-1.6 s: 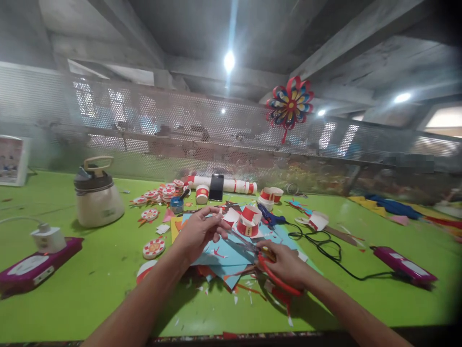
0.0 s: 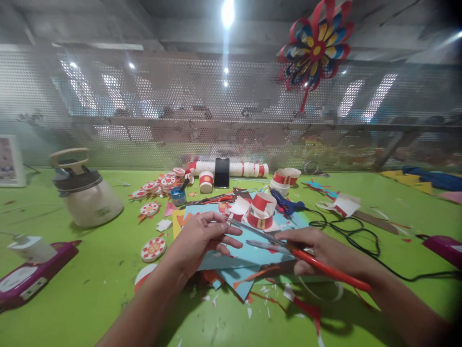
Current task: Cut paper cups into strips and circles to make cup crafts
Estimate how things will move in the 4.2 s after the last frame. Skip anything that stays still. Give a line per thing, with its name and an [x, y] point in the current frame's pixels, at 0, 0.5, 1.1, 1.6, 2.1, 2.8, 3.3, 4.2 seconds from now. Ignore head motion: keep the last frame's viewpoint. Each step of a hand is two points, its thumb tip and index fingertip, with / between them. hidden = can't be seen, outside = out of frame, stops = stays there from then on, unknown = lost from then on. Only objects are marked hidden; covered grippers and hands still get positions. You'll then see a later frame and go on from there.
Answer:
left hand: [236, 225]/[226, 226] [235, 224]/[228, 227] [226, 221]/[231, 225] [237, 227]/[232, 231] [236, 226]/[233, 230] [235, 226]/[233, 230] [227, 222]/[233, 231] [234, 224]/[233, 228]
right hand: [289, 271]/[270, 243] [289, 272]/[270, 243] [288, 270]/[271, 242] [288, 274]/[270, 242] [286, 273]/[270, 248] [286, 274]/[270, 252] [286, 275]/[271, 249] [277, 260]/[271, 247]

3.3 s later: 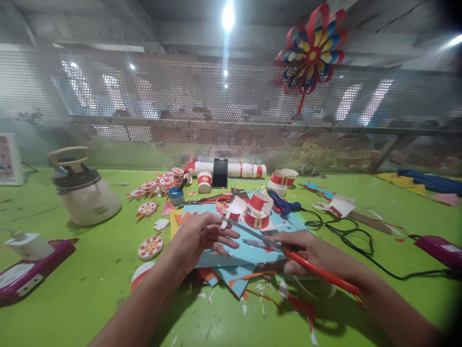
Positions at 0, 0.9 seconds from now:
right hand: [280, 271]/[266, 247] [272, 258]/[266, 246]

